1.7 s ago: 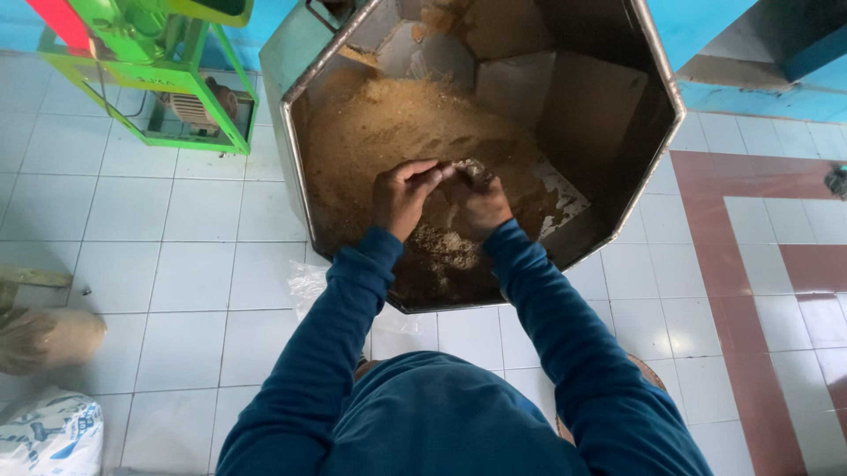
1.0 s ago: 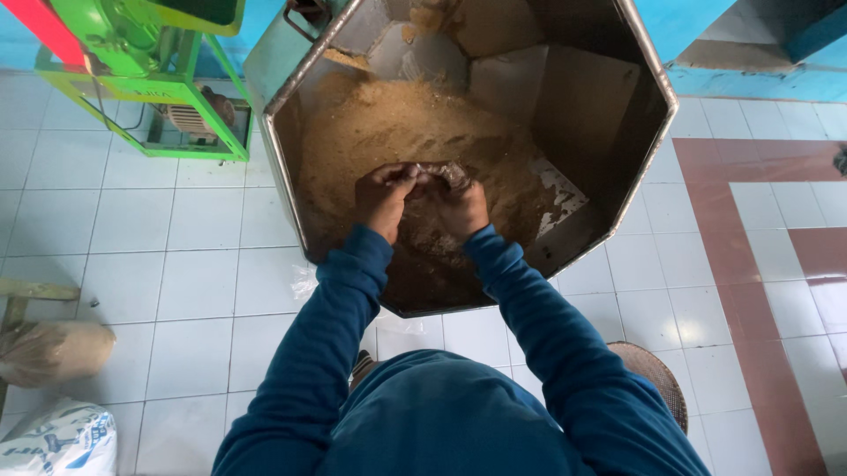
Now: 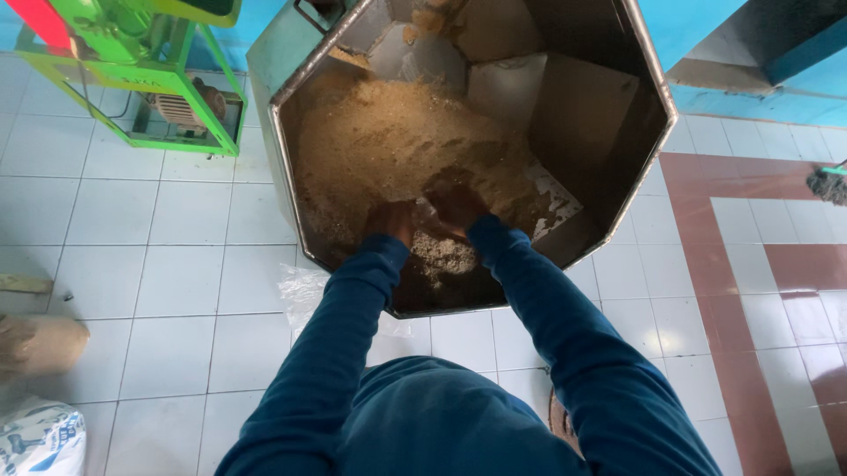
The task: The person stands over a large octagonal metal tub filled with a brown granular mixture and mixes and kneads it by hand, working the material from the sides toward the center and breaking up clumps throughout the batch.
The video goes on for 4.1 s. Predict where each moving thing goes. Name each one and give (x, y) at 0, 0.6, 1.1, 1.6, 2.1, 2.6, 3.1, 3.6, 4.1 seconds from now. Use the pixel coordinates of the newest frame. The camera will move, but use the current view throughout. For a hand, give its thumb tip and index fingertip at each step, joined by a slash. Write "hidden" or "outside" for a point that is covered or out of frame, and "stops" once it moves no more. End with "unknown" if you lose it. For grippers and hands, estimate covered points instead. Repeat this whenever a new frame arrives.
brown granular mixture: (413, 165) (411, 170) (400, 180) (399, 178) (396, 178) (400, 177) (410, 167) (420, 169) (417, 171)
left hand: (407, 210)/(404, 214) (396, 199)/(393, 201) (402, 222)/(393, 216) (405, 227)/(395, 221) (414, 232)/(407, 226) (420, 228)/(417, 218) (419, 206)/(414, 202) (435, 223)/(422, 217) (433, 191)/(415, 191)
right hand: (427, 205)/(421, 196) (418, 202)/(427, 194) (421, 238)/(413, 231) (430, 254)/(432, 239) (433, 238)/(430, 212) (437, 236)/(435, 227) (465, 206)/(465, 201) (441, 206)/(444, 210) (479, 193)/(459, 176)

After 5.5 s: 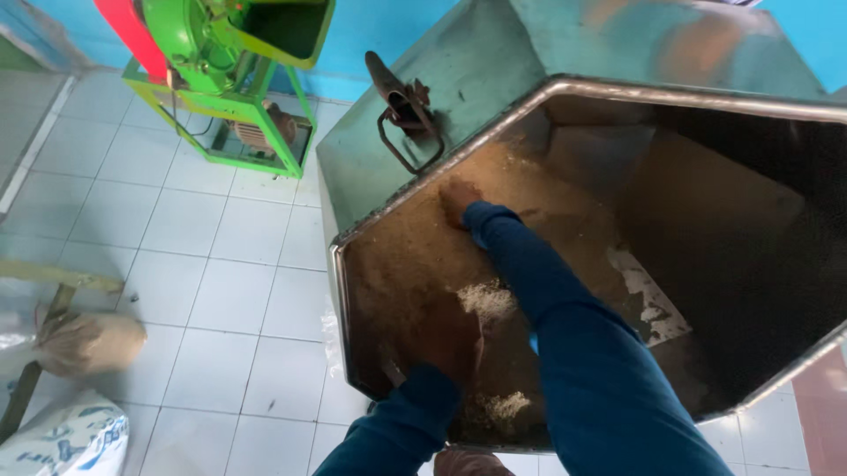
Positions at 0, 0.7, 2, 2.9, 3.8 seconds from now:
brown granular mixture: (470, 271) (468, 263) (508, 284) (451, 274) (486, 249)
left hand: (477, 317)/(464, 310) (475, 316)/(464, 303) (451, 323)/(445, 312) (454, 322)/(438, 319) (463, 293)/(458, 287)
right hand: (433, 197)/(430, 191) (431, 241)/(436, 220) (412, 148)/(421, 134) (465, 167)/(471, 155) (511, 334)/(493, 295)

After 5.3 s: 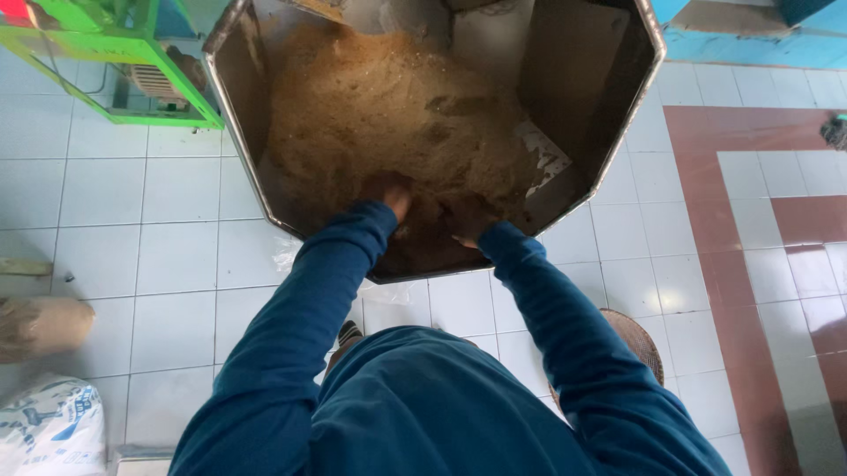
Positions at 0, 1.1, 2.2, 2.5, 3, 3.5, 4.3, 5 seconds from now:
brown granular mixture: (394, 132) (383, 154) (416, 158) (426, 152) (425, 156) (423, 146) (409, 134) (402, 140)
left hand: (421, 179)/(410, 171) (407, 204)/(368, 176) (384, 184)/(375, 180) (391, 198)/(382, 179) (381, 196)/(375, 196) (370, 178)/(358, 164) (411, 220)/(407, 202) (403, 218)/(401, 213)
right hand: (442, 210)/(444, 210) (400, 91)/(414, 91) (422, 172)/(429, 159) (433, 210)/(428, 193) (364, 140)/(374, 141) (440, 155)/(431, 138) (453, 165)/(463, 168) (463, 168)/(462, 152)

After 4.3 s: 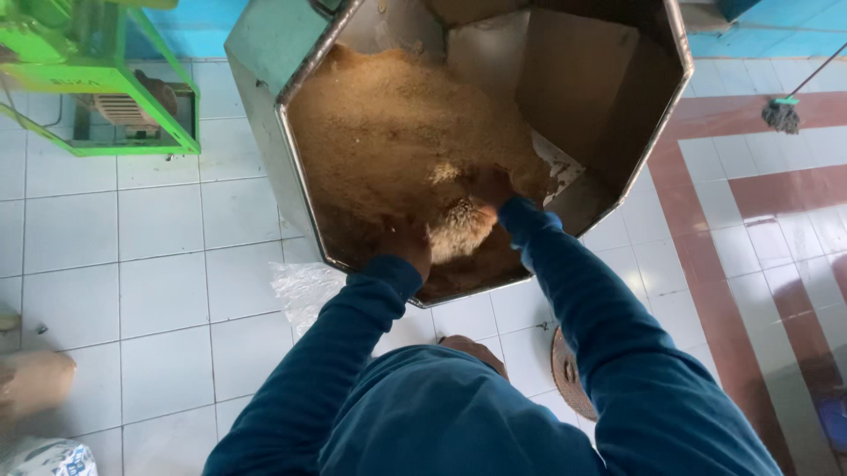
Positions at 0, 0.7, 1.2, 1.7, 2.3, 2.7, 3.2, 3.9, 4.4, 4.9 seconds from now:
left hand: (424, 238)/(417, 220) (420, 237)/(416, 232) (423, 237)/(419, 237) (426, 241)/(416, 237) (430, 243)/(425, 244) (430, 244)/(423, 241) (424, 238)/(421, 241) (419, 239)/(408, 232) (421, 239)/(411, 231) (415, 250)/(415, 245)
right hand: (457, 179)/(466, 181) (466, 180)/(463, 165) (470, 210)/(478, 207) (425, 222)/(421, 213) (477, 171)/(476, 176) (496, 223)/(494, 222) (477, 167)/(478, 167) (353, 152)/(350, 152) (345, 153)/(346, 149) (340, 221)/(310, 211)

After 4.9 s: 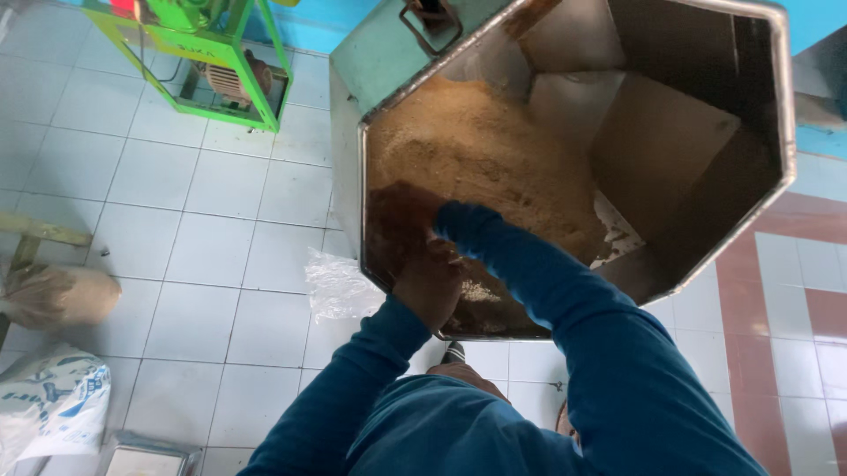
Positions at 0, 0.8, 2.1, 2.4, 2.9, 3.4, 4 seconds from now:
brown granular mixture: (476, 185) (477, 196) (480, 206) (485, 201) (483, 208) (472, 199) (466, 191)
left hand: (456, 278)/(457, 274) (472, 301)/(465, 289) (481, 299)/(472, 287) (482, 299)/(471, 285) (484, 302)/(469, 296) (478, 297)/(468, 284) (482, 301)/(472, 287)
right hand: (392, 230)/(367, 214) (413, 239)/(407, 239) (494, 251)/(497, 238) (467, 281)/(459, 254) (507, 259)/(521, 266) (478, 250)/(471, 243) (466, 243)/(464, 233)

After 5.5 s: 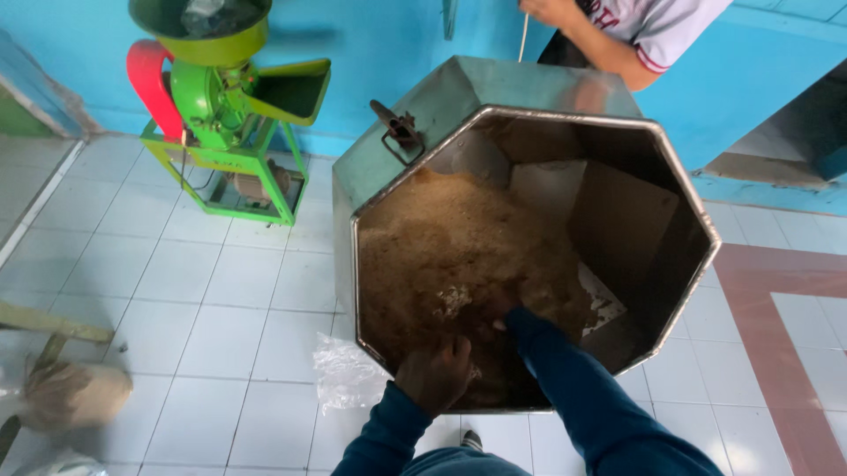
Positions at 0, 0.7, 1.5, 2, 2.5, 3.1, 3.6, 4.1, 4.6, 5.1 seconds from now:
left hand: (470, 360)/(459, 351) (439, 351)/(441, 332) (436, 354)/(433, 335) (428, 350)/(435, 328) (434, 345)/(437, 327) (423, 351)/(432, 326) (445, 353)/(440, 333) (445, 348)/(444, 340) (448, 348)/(449, 339) (449, 347)/(453, 332)
right hand: (472, 302)/(472, 298) (462, 299)/(461, 290) (461, 292)/(459, 278) (454, 300)/(450, 282) (450, 304)/(445, 280) (452, 298)/(450, 288) (467, 296)/(462, 283) (465, 315)/(454, 298) (466, 311)/(463, 311) (466, 309)/(464, 306)

